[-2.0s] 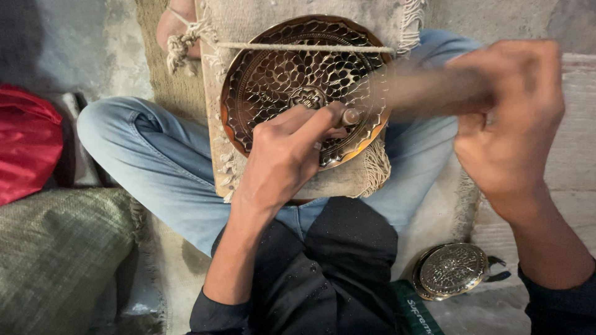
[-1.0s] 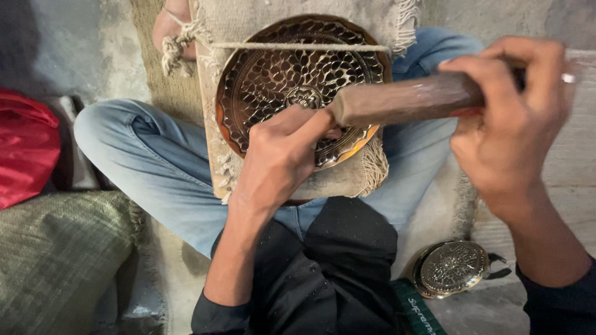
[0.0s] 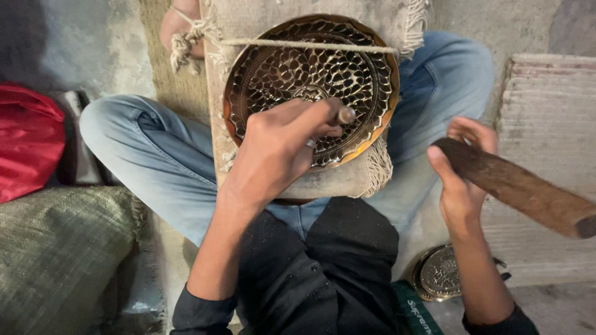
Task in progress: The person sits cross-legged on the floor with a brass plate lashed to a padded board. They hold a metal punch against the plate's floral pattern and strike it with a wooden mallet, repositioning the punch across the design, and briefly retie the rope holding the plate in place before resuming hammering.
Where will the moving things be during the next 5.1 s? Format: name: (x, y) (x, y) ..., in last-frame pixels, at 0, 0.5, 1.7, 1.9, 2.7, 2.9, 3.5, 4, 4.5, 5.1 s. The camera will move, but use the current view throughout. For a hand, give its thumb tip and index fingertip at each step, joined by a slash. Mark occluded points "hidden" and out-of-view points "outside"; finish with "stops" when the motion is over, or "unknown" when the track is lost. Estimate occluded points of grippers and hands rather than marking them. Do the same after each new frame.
wooden mallet stick: (517, 188) (542, 68) (418, 90) (424, 89) (541, 73) (556, 69) (496, 65) (481, 78) (552, 66) (545, 69)
metal punch: (340, 116) (338, 115) hidden hidden (335, 106) (340, 116) (326, 119) (345, 115) (347, 108) (347, 108)
left hand: (304, 137)/(337, 104) (302, 140)/(332, 105) (303, 139)/(330, 115) (302, 137)/(334, 104) (309, 129)/(335, 100) (301, 134)/(333, 105) (298, 125)/(330, 102) (305, 124)/(336, 97) (309, 123)/(337, 89) (305, 117)/(336, 90)
right hand: (428, 149)/(456, 127) (496, 85)/(492, 75) (458, 81)/(470, 73) (463, 84)/(465, 71) (511, 84)/(541, 47) (496, 90)/(551, 39) (493, 109)/(518, 65) (507, 96)/(538, 51) (483, 87)/(509, 49) (475, 83)/(507, 45)

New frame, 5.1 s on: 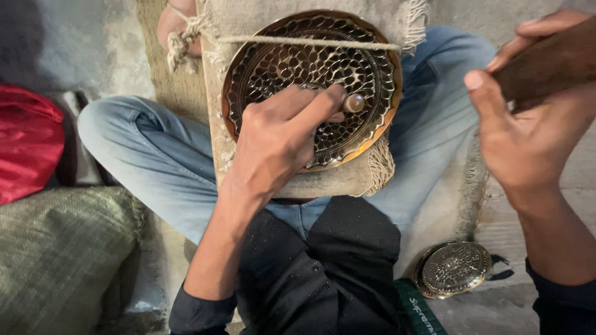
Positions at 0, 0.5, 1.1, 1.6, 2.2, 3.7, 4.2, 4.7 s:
wooden mallet stick: (549, 63) (444, 84) (571, 46) (492, 79) (562, 61) (364, 75) (371, 74) (350, 48)
metal punch: (348, 105) (345, 109) (343, 108) (347, 105) (302, 98) hidden hidden (293, 123)
left hand: (306, 116)/(336, 87) (307, 120)/(339, 87) (307, 120)/(339, 88) (307, 126)/(334, 93) (323, 110)/(309, 89) (297, 137)/(299, 130) (298, 127)/(298, 120) (297, 126)/(299, 118)
right hand: (477, 79)/(511, 39) (482, 103)/(495, 55) (520, 95)/(543, 71) (514, 87)/(518, 37) (510, 100)/(564, 40) (466, 42)/(402, 4) (469, 54)/outside (449, 70)/(407, 4)

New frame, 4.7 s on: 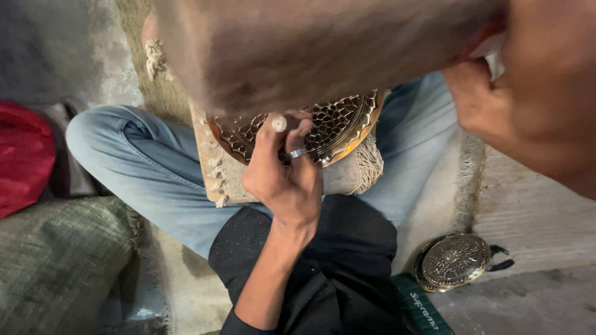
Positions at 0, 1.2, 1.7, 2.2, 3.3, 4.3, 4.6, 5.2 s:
wooden mallet stick: (335, 47) (531, 110) (487, 91) (470, 68) (457, 65) (482, 51) (549, 47) (555, 45)
metal punch: (284, 124) (301, 95) (336, 112) (334, 105) stops
left hand: (289, 127)/(290, 119) (321, 115)/(305, 89) (304, 133)/(333, 98) (301, 130)/(329, 91) (301, 130)/(325, 103) (302, 127)/(328, 97) (302, 131)/(329, 101) (298, 131)/(327, 100)
right hand: (435, 63)/outside (460, 126)/(491, 102) (430, 132)/(446, 115) (520, 76)/(535, 40) (489, 64)/(482, 42) (494, 64)/(510, 36) (505, 80)/(500, 53) (493, 66)/(509, 35)

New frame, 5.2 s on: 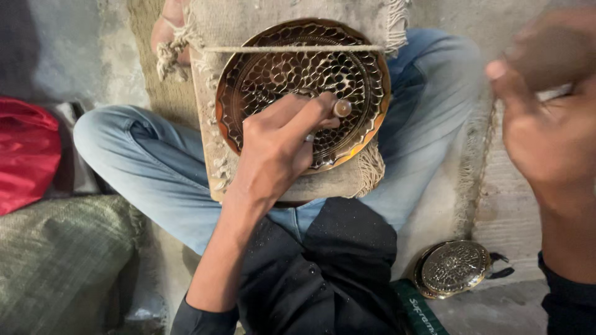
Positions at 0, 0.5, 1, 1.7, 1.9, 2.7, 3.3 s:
wooden mallet stick: (554, 56) (544, 64) (436, 82) (552, 107) (524, 156) (496, 78) (448, 82)
metal punch: (337, 110) (336, 109) (333, 110) (244, 101) (300, 89) (349, 112) (343, 109)
left hand: (300, 134)/(329, 105) (300, 137)/(329, 110) (300, 136)/(329, 100) (278, 88)/(269, 76) (325, 106)/(298, 83) (315, 133)/(343, 98) (313, 130)/(341, 103)
right hand: (493, 75)/(509, 46) (507, 89)/(500, 66) (501, 89)/(504, 66) (476, 120)/(512, 98) (448, 154)/(470, 135) (520, 89)/(544, 46) (510, 91)/(489, 40)

